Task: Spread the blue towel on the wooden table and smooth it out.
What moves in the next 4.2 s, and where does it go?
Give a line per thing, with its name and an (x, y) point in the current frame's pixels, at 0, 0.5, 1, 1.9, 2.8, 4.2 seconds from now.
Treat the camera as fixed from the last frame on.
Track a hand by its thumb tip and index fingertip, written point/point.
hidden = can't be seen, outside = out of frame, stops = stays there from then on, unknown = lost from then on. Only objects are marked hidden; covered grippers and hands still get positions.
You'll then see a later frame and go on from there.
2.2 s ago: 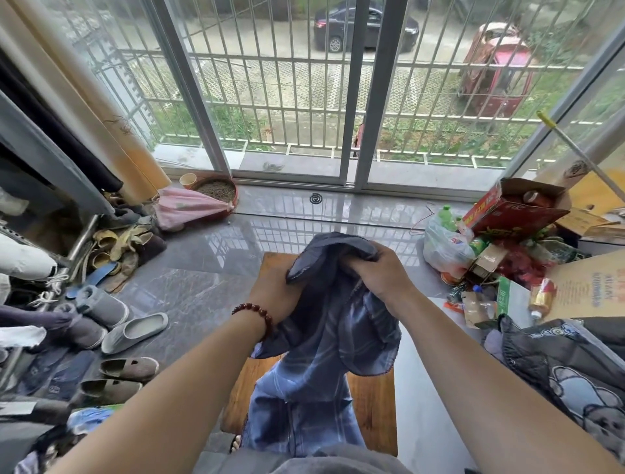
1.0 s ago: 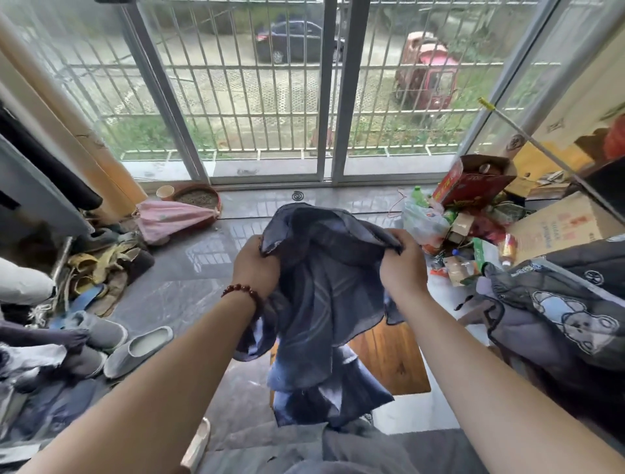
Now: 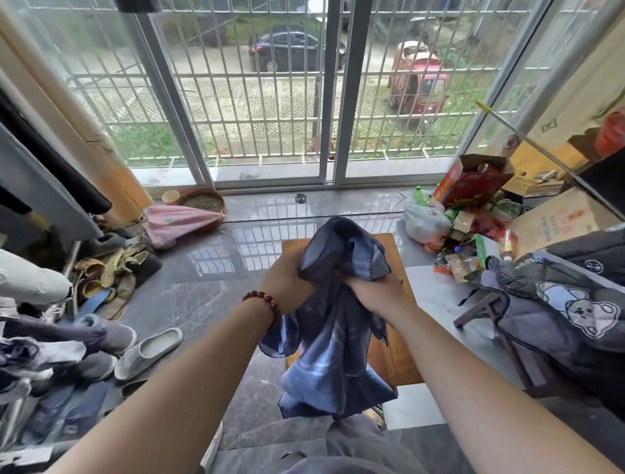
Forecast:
blue plaid towel: (330, 323) (369, 295) (389, 276) (387, 270) (391, 260) (410, 248)
left hand: (313, 280)/(322, 268) (359, 249)/(359, 252) (378, 228)/(385, 229) (359, 230)/(359, 228) (390, 233)/(372, 230) (354, 229)/(353, 226)
right hand: (342, 271)/(343, 276) (397, 237)/(402, 237) (400, 220)/(404, 226) (398, 249)/(397, 238) (411, 216)/(405, 215) (449, 225)/(447, 218)

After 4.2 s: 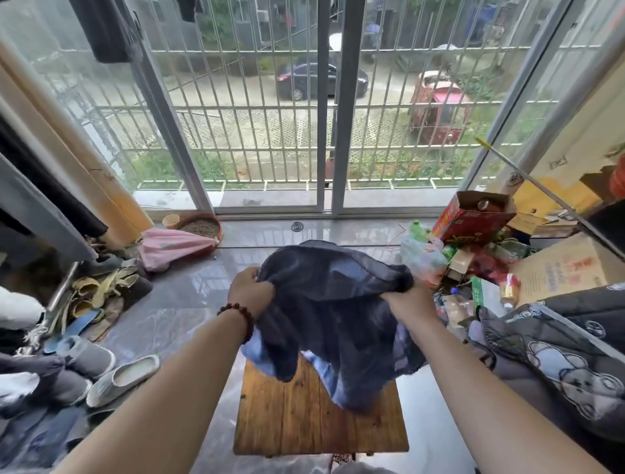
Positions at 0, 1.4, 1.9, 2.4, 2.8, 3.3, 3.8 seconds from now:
blue plaid towel: (334, 315) (308, 397) (320, 301) (312, 280) (310, 280) (311, 267) (304, 205)
left hand: (269, 292)/(275, 286) (240, 379)/(251, 358) (267, 262)/(281, 254) (269, 246)/(275, 244) (270, 236)/(273, 239) (264, 227)/(272, 228) (253, 149)/(256, 135)
right hand: (382, 291)/(384, 281) (357, 384)/(357, 381) (353, 283)/(353, 283) (349, 261)/(345, 271) (357, 270)/(363, 277) (353, 257)/(360, 263) (349, 177)/(351, 174)

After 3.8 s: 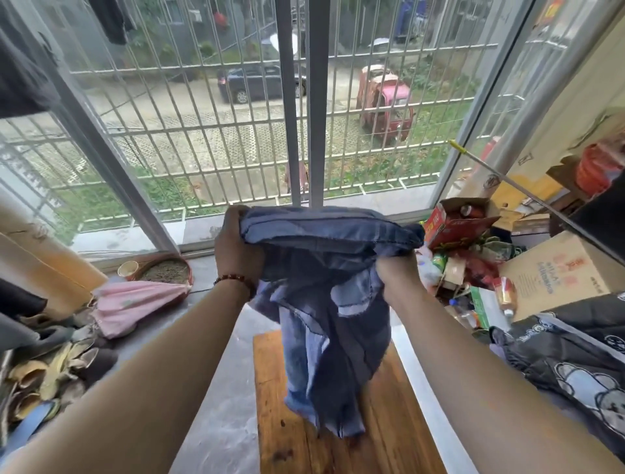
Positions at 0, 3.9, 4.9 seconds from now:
left hand: (250, 235)/(252, 214) (258, 309)/(260, 308) unknown
right hand: (378, 251)/(377, 242) (374, 282)/(372, 281) unknown

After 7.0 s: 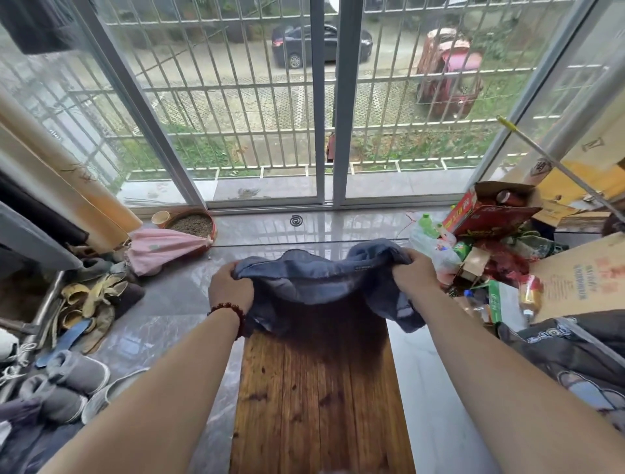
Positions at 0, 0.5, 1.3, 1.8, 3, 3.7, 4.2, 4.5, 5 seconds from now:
blue plaid towel: (324, 281) (287, 358) (276, 411) (292, 398) (310, 397) (311, 394) (315, 397) stops
left hand: (239, 284)/(248, 267) (201, 358)/(218, 339) (198, 450)/(204, 439) (225, 447)/(243, 430) (289, 460)/(290, 450) (298, 458)/(298, 455) outside (301, 466)/(299, 454) (285, 464)/(293, 458)
right hand: (396, 266)/(385, 254) (375, 344)/(369, 339) (371, 453)/(362, 445) (340, 448)/(338, 425) (335, 448)/(329, 440) (323, 464)/(321, 463) outside/(339, 463) (335, 465)/(336, 441) (351, 471)/(348, 466)

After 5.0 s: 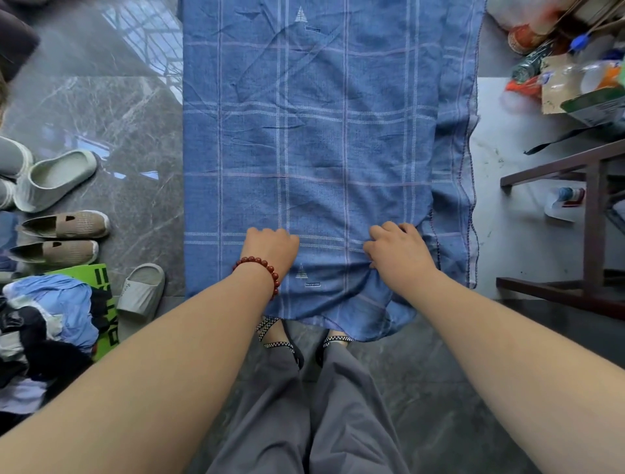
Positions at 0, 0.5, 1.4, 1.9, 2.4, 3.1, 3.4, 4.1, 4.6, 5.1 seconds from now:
blue plaid towel: (328, 156) (336, 153) (330, 112) (341, 105) (361, 103) (361, 108) (357, 112) (360, 99) (356, 94) (358, 86)
left hand: (272, 245)/(284, 240) (323, 274)/(309, 259) (336, 95)/(337, 58) (383, 48)/(387, 13) (444, 36)/(448, 5) (435, 65)/(446, 16) (438, 61)/(450, 11) (437, 55)/(440, 11) (415, 68)/(414, 11) (415, 22)/outside
right hand: (373, 256)/(368, 251) (391, 264)/(392, 259) (357, 85)/(361, 54) (419, 54)/(407, 30) (460, 47)/(457, 30) (451, 47)/(466, 42) (451, 48)/(452, 56) (460, 20)/(462, 8) (436, 31)/outside outside

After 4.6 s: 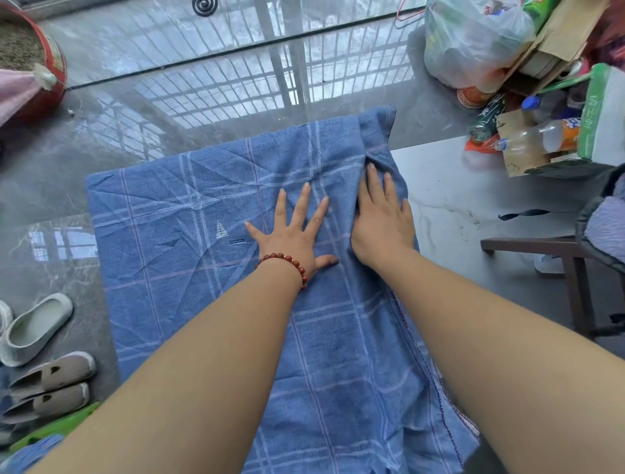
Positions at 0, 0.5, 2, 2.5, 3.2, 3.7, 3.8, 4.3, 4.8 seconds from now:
blue plaid towel: (283, 298) (282, 295) (286, 302) (277, 324) (268, 347) (261, 382) (261, 388) (265, 407) (266, 424)
left hand: (341, 253)/(327, 194) (328, 213)/(319, 167) (313, 243)/(296, 192) (301, 305)/(283, 254) (248, 450)/(240, 393) outside/(217, 467) outside outside outside
right hand: (355, 210)/(364, 165) (358, 186)/(358, 144) (355, 214)/(370, 170) (324, 271)/(323, 229) (316, 417)/(318, 368) outside/(334, 459) outside/(341, 468) outside outside

